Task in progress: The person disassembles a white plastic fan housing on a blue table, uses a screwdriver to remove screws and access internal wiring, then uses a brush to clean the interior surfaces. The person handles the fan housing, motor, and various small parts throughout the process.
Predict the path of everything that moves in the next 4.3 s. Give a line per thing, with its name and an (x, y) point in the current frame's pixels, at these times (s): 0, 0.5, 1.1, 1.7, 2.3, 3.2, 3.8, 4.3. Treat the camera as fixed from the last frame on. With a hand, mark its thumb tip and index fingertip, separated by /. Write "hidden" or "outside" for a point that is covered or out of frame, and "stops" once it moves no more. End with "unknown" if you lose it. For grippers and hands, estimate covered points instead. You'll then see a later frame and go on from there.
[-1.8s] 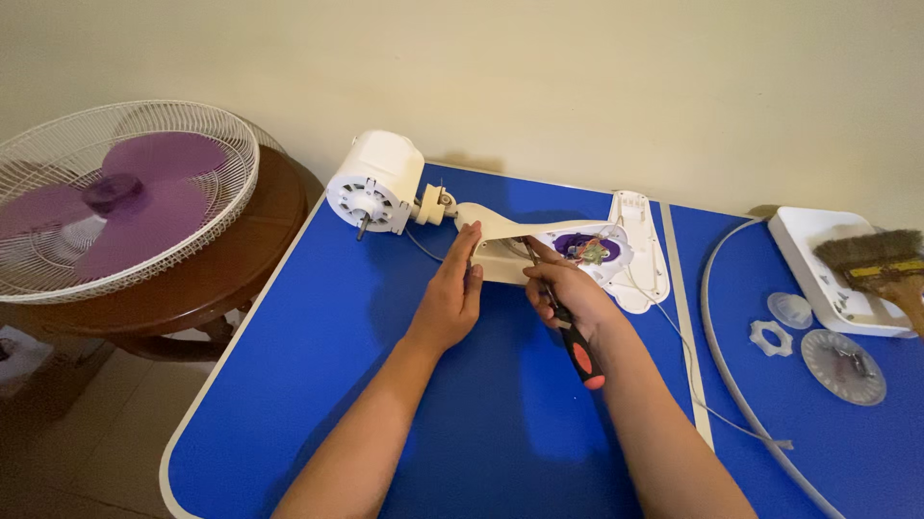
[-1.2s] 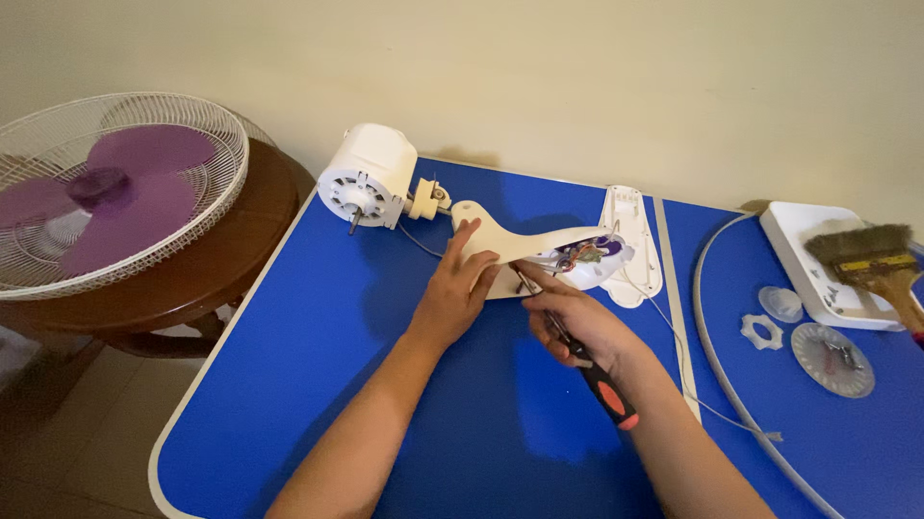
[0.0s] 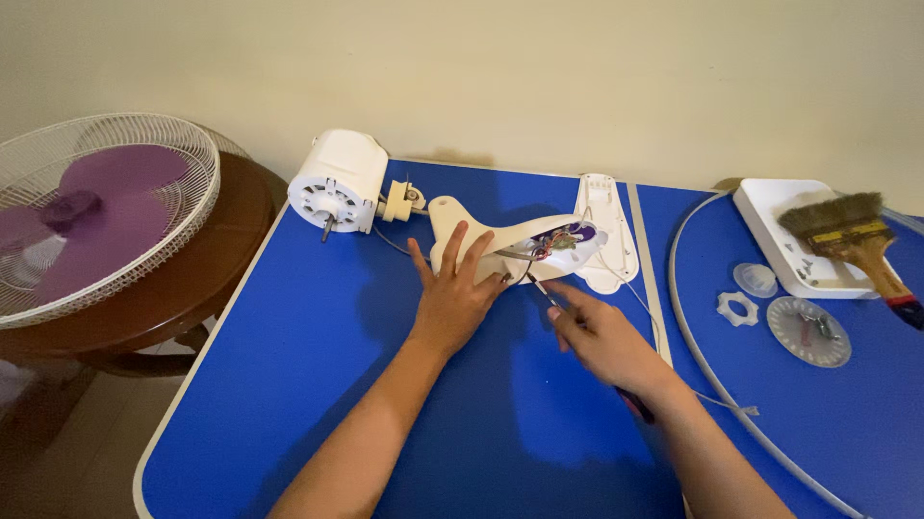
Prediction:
black and red screwdriver: (592, 352) (584, 355) (588, 357) (590, 358) (587, 356) (589, 377) (588, 380) (596, 388)
left hand: (506, 291)/(499, 284) (504, 307)/(503, 291) (503, 314)/(507, 302) (506, 326)/(508, 314) (514, 308)/(518, 308) (509, 298)/(518, 302) (510, 300)/(520, 304) (472, 273)/(470, 267)
right hand: (548, 311)/(540, 282) (546, 338)/(523, 297) (554, 348)/(524, 305) (558, 352)/(526, 317) (556, 345)/(532, 296) (543, 336)/(519, 285) (539, 334)/(522, 290) (550, 319)/(534, 281)

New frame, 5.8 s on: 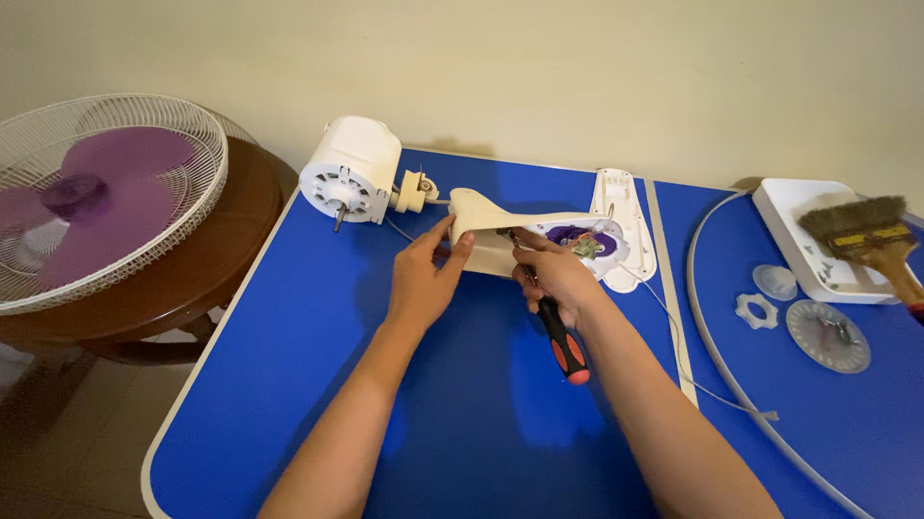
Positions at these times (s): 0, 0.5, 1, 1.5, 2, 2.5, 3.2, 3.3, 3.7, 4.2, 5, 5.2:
black and red screwdriver: (552, 314) (553, 307) (557, 305) (564, 298) (560, 297) (552, 303) (543, 300) (541, 300) (542, 304) (551, 300) (592, 227) (594, 231)
left hand: (472, 235)/(451, 215) (472, 240)/(451, 218) (474, 241)/(452, 218) (473, 243)/(451, 219) (473, 249)/(451, 218) (547, 350)/(539, 306) (548, 344)/(561, 317) (545, 342)/(558, 315) (543, 339)/(559, 312) (476, 263)/(454, 211) (494, 232)/(475, 205) (488, 230)/(471, 207)
right hand: (515, 252)/(507, 226) (519, 246)/(507, 233) (515, 241)/(507, 241) (523, 239)/(512, 244) (522, 236)/(511, 238) (515, 234)/(507, 238) (546, 247)/(532, 243) (553, 260)/(543, 250) (543, 337)/(546, 309) (553, 324)/(563, 303) (643, 205)/(648, 197) (646, 214)/(645, 212)

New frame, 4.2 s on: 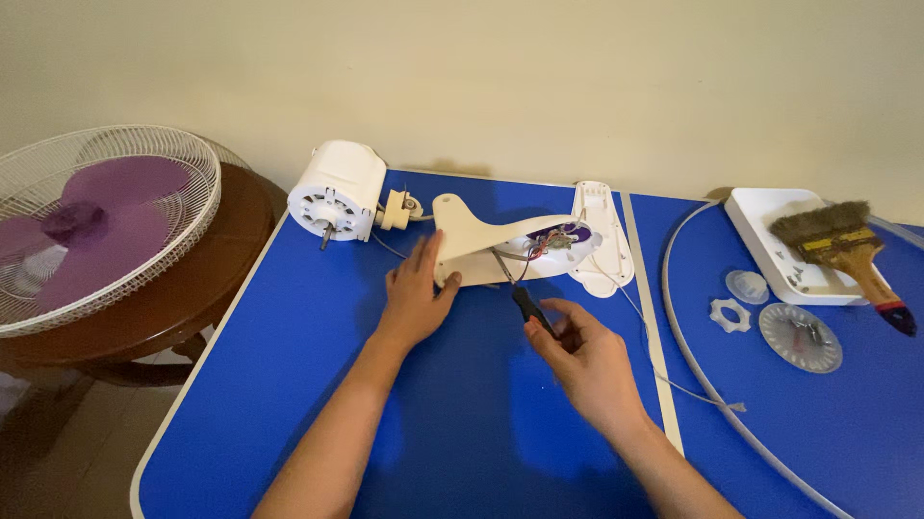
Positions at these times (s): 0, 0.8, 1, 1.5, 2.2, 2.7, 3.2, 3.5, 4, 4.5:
black and red screwdriver: (528, 307) (561, 236) (564, 240) (557, 254) (559, 258) (558, 260) (559, 262) (557, 260) (550, 256) (549, 257)
left hand: (460, 275)/(437, 227) (474, 244)/(457, 220) (468, 243)/(453, 222) (464, 245)/(451, 223) stops
right hand: (530, 330)/(541, 310) (605, 214)/(611, 208) (610, 223)/(611, 221) (577, 264)/(605, 247) (580, 260)/(601, 256) (603, 260)/(621, 285) (603, 260)/(601, 278) (591, 270)/(609, 284) (584, 270)/(608, 279) (579, 268)/(603, 268)

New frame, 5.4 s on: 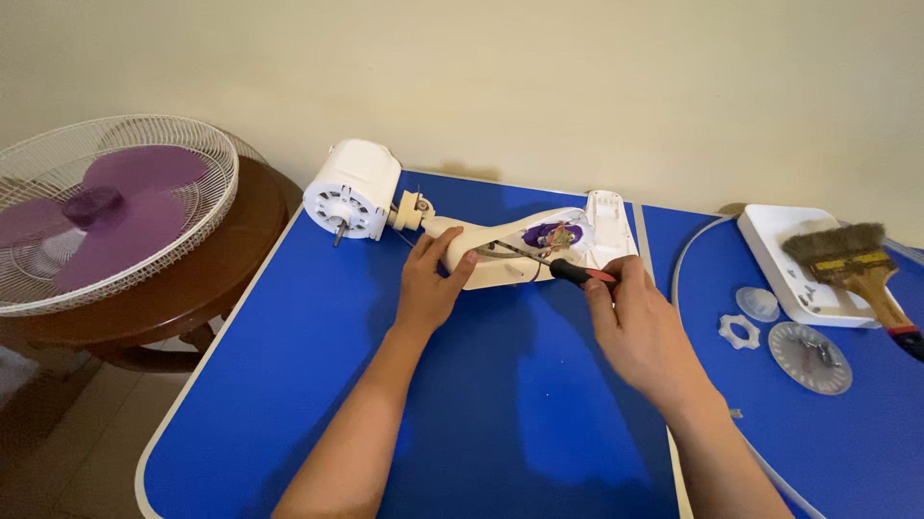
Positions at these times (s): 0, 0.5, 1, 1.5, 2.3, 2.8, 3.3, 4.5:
white plastic fan housing: (511, 248) (509, 248) (509, 247) (508, 251) (515, 288) (512, 281) (510, 281) (508, 274)
black and red screwdriver: (560, 268) (560, 273) (557, 271) (641, 321) (598, 343) stops
left hand: (474, 255)/(461, 231) (468, 257)/(457, 231) (466, 261)/(455, 232) (452, 242)/(439, 220) (458, 238)/(450, 225) (458, 239)/(445, 227) (458, 236)/(444, 224) (456, 230)/(444, 218)
right hand: (592, 276)/(610, 279) (592, 285)/(618, 286) (588, 269)/(608, 309) (698, 288)/(682, 305) (644, 337)/(636, 328) (492, 283)/(506, 290) (501, 290)/(494, 287) (488, 284)/(487, 268)

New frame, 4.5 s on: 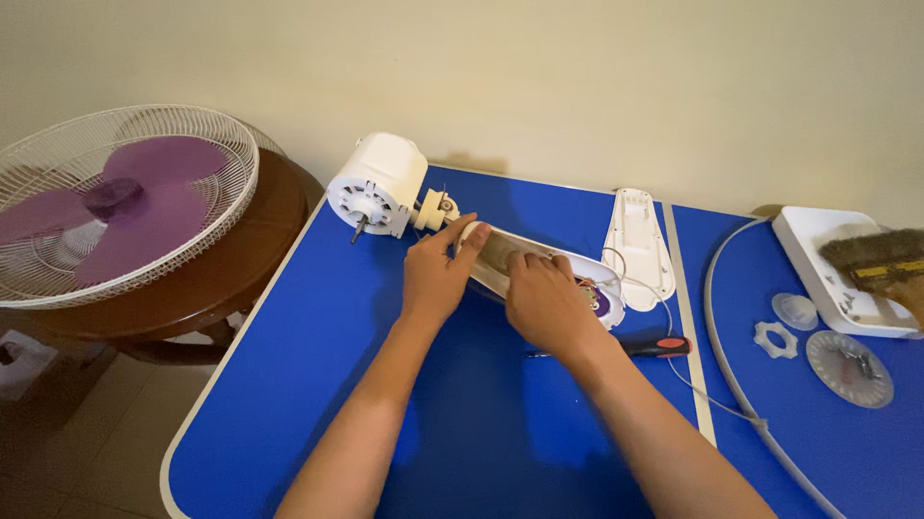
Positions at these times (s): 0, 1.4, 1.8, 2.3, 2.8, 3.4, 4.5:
right hand: (516, 286)/(515, 269) (528, 265)/(521, 259) (537, 280)/(521, 264) (534, 288)/(523, 258) (528, 288)/(524, 266) (536, 281)/(524, 267) (522, 271)/(531, 264)

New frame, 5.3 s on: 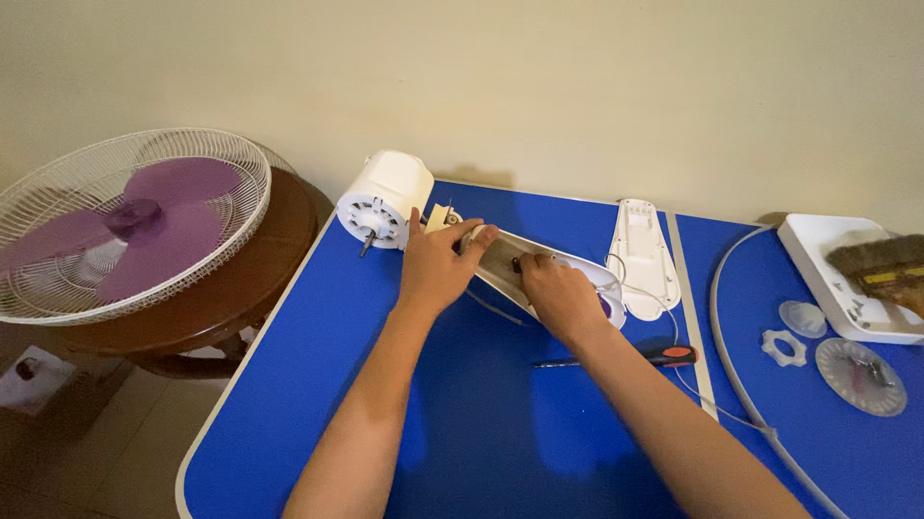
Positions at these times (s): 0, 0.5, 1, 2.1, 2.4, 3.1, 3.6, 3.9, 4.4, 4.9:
white plastic fan housing: (543, 280) (543, 279) (542, 277) (527, 296) stops
left hand: (500, 228)/(484, 219) (495, 228)/(482, 224) (494, 225)/(482, 222) (480, 234)/(474, 226) (478, 235)/(468, 225) (531, 326)/(497, 268) (524, 342)/(487, 270) (524, 339)/(492, 269) stops
right hand: (530, 279)/(526, 266) (538, 287)/(523, 263) (540, 284)/(523, 268) (542, 307)/(541, 294) (577, 293)/(595, 262) (590, 302)/(589, 290) (587, 307)/(584, 294) (589, 306)/(584, 293) stops

